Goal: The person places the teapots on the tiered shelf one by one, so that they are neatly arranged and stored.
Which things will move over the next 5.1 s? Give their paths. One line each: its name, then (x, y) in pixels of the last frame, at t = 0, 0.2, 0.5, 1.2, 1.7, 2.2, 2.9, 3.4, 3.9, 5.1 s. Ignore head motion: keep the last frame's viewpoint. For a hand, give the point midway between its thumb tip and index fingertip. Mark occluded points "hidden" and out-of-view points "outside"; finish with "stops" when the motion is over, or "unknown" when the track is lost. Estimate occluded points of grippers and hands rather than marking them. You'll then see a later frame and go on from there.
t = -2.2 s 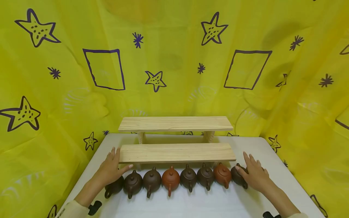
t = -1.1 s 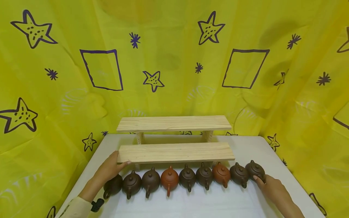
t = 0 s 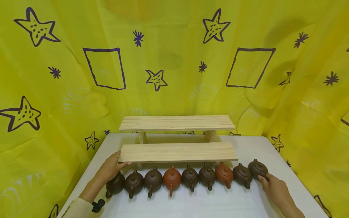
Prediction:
dark brown clay teapot: (258, 170) (258, 164) (257, 153) (237, 123) (228, 120) (224, 117) stops
right hand: (266, 181) (266, 175) (264, 164) (244, 133) (234, 126) (229, 123) (243, 151) (247, 177) (248, 187) (254, 180)

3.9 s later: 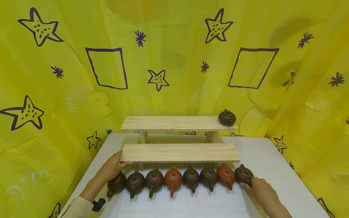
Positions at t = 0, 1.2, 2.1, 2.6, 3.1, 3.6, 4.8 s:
dark brown clay teapot: (244, 176) (247, 170) (240, 145) (223, 129) (212, 122) (211, 120) (211, 119)
right hand: (250, 189) (256, 182) (247, 158) (230, 139) (219, 131) (217, 128) (224, 151)

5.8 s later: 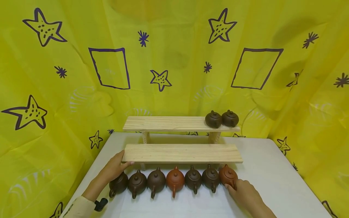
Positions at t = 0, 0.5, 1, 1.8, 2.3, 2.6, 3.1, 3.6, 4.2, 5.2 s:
red clay teapot: (228, 176) (228, 176) (230, 179) (217, 148) (198, 125) (197, 121) stops
right hand: (234, 191) (235, 191) (237, 191) (224, 162) (205, 136) (203, 131) (200, 128) (202, 131) (215, 164) (215, 192)

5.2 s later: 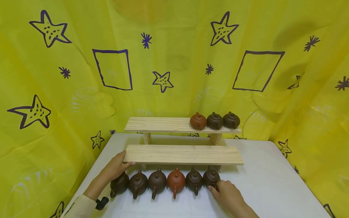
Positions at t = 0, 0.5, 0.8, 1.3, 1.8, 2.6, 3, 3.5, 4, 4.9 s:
dark brown clay teapot: (211, 178) (212, 178) (211, 178) (212, 179) (211, 180) (211, 172) (196, 155) (184, 129) (182, 122) (181, 120)
right hand: (216, 193) (217, 192) (218, 193) (218, 192) (218, 193) (220, 188) (205, 169) (190, 141) (186, 132) (183, 129)

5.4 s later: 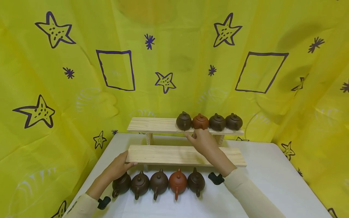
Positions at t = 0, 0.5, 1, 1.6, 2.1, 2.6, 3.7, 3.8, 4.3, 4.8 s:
dark brown clay teapot: (196, 181) (196, 181) (196, 181) (196, 181) (196, 182) (197, 180) (174, 140) (171, 136) (168, 124) (167, 121)
right hand: (194, 140) (201, 173) (204, 196) (202, 195) (202, 196) (205, 194) (180, 153) (177, 149) (171, 135) (169, 130)

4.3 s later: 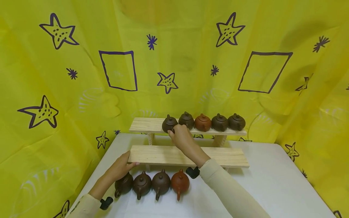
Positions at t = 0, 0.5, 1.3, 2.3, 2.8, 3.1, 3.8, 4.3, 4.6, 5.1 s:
red clay teapot: (180, 182) (180, 182) (180, 182) (180, 182) (180, 183) (181, 184) (180, 184) (181, 184) (181, 182) (175, 164)
right hand: (173, 135) (171, 130) (171, 129) (181, 188) (190, 198) (192, 201) (188, 196) (189, 198) (190, 195) (184, 178)

